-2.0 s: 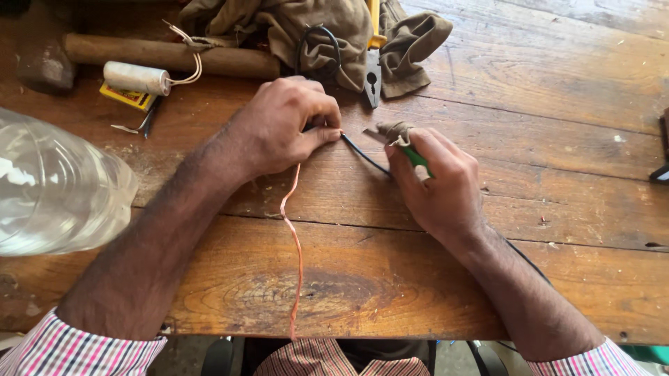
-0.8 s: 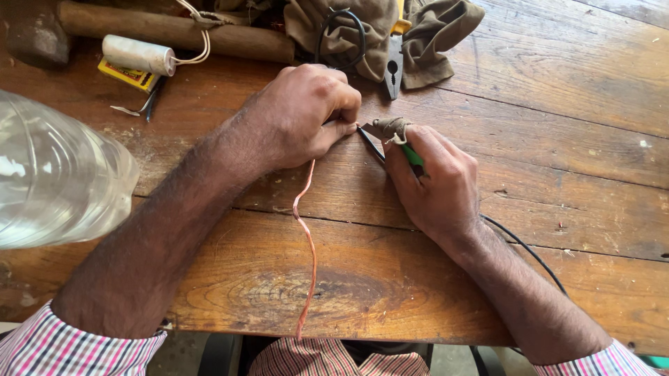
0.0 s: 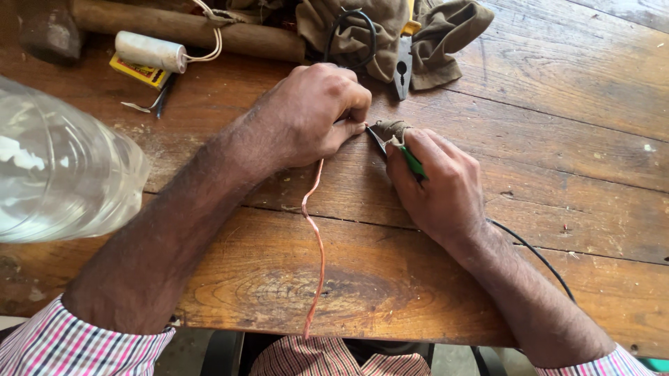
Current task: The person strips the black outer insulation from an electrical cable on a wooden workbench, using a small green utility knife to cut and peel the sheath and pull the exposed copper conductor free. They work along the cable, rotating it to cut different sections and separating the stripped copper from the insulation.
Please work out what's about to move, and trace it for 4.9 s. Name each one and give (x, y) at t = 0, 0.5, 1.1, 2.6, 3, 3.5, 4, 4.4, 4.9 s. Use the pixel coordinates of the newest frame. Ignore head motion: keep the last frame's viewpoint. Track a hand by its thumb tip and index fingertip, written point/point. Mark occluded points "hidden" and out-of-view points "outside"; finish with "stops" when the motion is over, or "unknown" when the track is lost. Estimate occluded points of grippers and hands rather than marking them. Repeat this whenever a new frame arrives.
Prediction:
green utility knife: (408, 158) (411, 162) (419, 166) (424, 193) (428, 205) (450, 182) (434, 177) stops
black electrical cable: (376, 143) (377, 143) (379, 151) (376, 156) (374, 158) (388, 169) (391, 183) (349, 84) (348, 82)
bare copper wire: (315, 229) (318, 229) (319, 233) (319, 235) (318, 235) (313, 240) (316, 255) (335, 264) (381, 275)
left hand: (358, 131)/(350, 120) (362, 130)/(363, 120) (360, 131)/(354, 124) (362, 134)/(352, 128) (359, 135)/(351, 129) (359, 140)/(346, 131) (358, 144)/(361, 133) (363, 162)/(373, 143) (366, 161)/(377, 141)
right hand: (388, 148)/(403, 150) (394, 155)/(403, 152) (395, 155)/(399, 153) (404, 182)/(408, 177) (407, 196)/(414, 187) (434, 167)/(446, 140) (382, 192)/(405, 153) (367, 199)/(361, 168) (379, 204)/(381, 181)

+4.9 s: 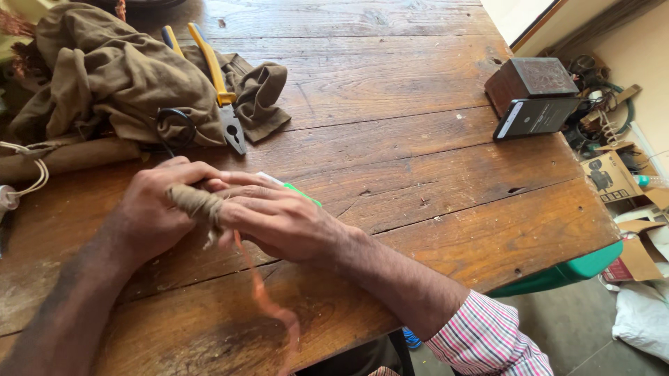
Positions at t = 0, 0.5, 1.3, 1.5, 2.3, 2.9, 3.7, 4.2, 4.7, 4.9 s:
black electrical cable: (169, 149) (230, 202) (250, 233) (246, 236) (189, 176) (284, 248) (292, 252) stops
bare copper wire: (261, 296) (290, 289) outside outside (171, 343) (237, 284) (249, 281) stops
left hand: (219, 205)/(222, 186) (211, 197)/(220, 184) (211, 196)/(224, 195) (210, 198)/(220, 198) (256, 267)/(260, 243) (265, 226)/(266, 205) (271, 228)/(272, 207) stops
right hand: (227, 236)/(211, 217) (236, 247)/(224, 221) (278, 334)/(263, 320) (269, 349)/(257, 337) (200, 271)/(148, 229) (554, 122)/(595, 86) (574, 131)/(618, 117) (568, 137)/(627, 109) (563, 134)/(619, 103) (567, 132)/(635, 104)

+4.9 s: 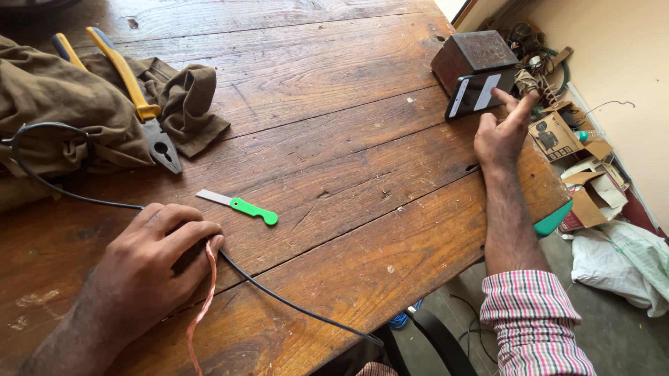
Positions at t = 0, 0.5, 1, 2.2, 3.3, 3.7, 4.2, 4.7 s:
right hand: (497, 108)/(549, 77) (499, 114)/(539, 83) (490, 114)/(523, 73) (499, 113)/(552, 86) (504, 102)/(553, 78) (503, 106)/(540, 80) (505, 113)/(538, 86) (502, 113)/(521, 90)

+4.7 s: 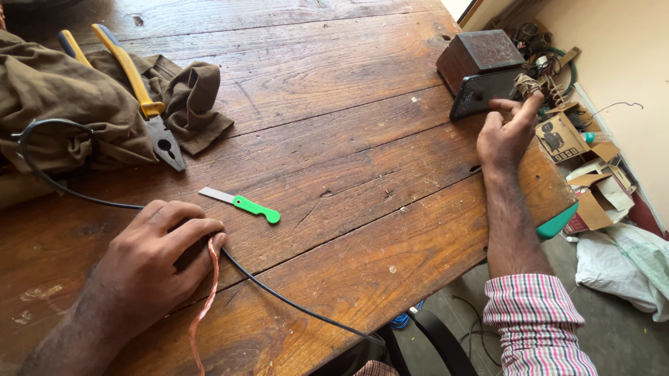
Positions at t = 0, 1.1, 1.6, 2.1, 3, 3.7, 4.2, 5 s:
green utility knife: (241, 203) (241, 203) (241, 203) (241, 203) (241, 203) (241, 203) (250, 211) (406, 188)
black electrical cable: (245, 272) (245, 273) (245, 274) (244, 278) (218, 292) (207, 254) (202, 275) (259, 247)
bare copper wire: (204, 309) (204, 311) (204, 311) (193, 325) outside outside outside outside
left hand: (219, 251)/(218, 228) (220, 251)/(217, 229) (219, 251)/(217, 230) (215, 256)/(214, 234) (189, 266)/(196, 238) (166, 248)/(171, 241) (144, 258)/(166, 241) (204, 247)/(206, 243)
right hand: (500, 115)/(520, 92) (504, 111)/(519, 89) (504, 113)/(517, 93) (510, 113)/(531, 95) (222, 304)/(225, 232) (256, 256)/(259, 203) (231, 234)/(228, 195) (389, 202)/(423, 177)

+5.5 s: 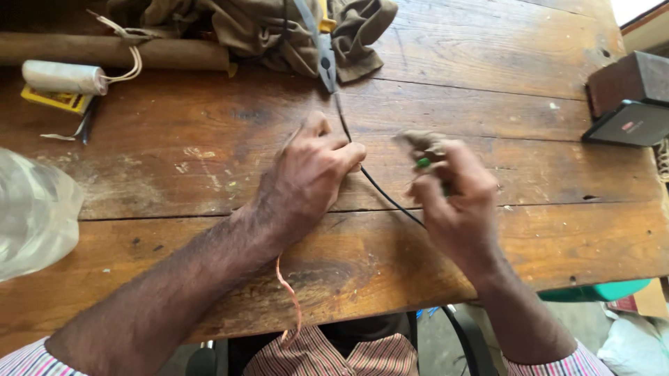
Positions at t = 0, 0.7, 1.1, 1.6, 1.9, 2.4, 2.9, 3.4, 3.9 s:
green utility knife: (422, 163) (383, 182) (383, 184) (382, 184) (384, 184) (386, 191) (391, 201) (392, 208) (391, 214)
black electrical cable: (378, 189) (345, 167) (345, 167) (345, 167) (343, 163) (342, 162) (342, 171) stops
bare copper wire: (289, 287) (275, 273) (276, 275) (276, 272) (276, 267) (280, 269) (281, 275) stops
left hand: (352, 158)/(352, 162) (327, 163)/(324, 161) (326, 162)/(322, 161) (332, 156)/(320, 155) (328, 152)/(317, 152) (327, 150)/(317, 155) (325, 154)/(316, 159) stops
right hand: (429, 168)/(423, 143) (365, 174)/(373, 168) (362, 177)/(370, 173) (359, 179)/(370, 176) (360, 179)/(362, 164) (363, 184)/(365, 174) (366, 193)/(366, 191) (367, 201)/(370, 192) (366, 204)/(370, 194)

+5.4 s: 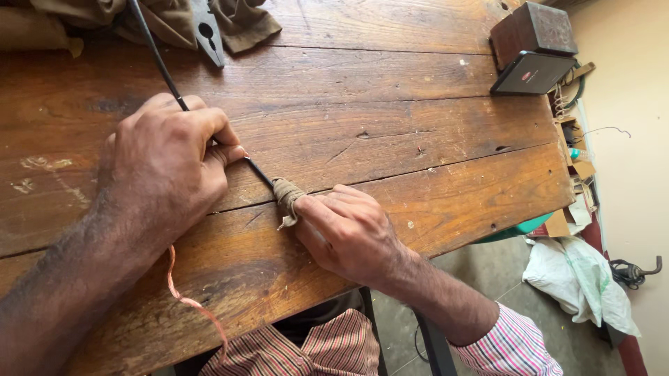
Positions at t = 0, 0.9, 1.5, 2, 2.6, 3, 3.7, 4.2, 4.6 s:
green utility knife: hidden (329, 227) (333, 227) (348, 225) (350, 234) (352, 246) (357, 261) (360, 272) (363, 276)
black electrical cable: (260, 173) (267, 173) (265, 173) (275, 179) (278, 180) (278, 183) (281, 188) stops
bare copper wire: (189, 302) (206, 289) stops
left hand: (225, 152)/(225, 154) (235, 145)/(224, 150) (243, 145)/(222, 151) stops
right hand: (301, 225)/(297, 204) (312, 218)/(312, 210) (316, 215)/(316, 211) (330, 224)/(332, 214) (332, 229)/(334, 220) (331, 236)/(334, 228) (338, 250)/(341, 242) (339, 257)/(344, 250) (343, 260)/(345, 252)

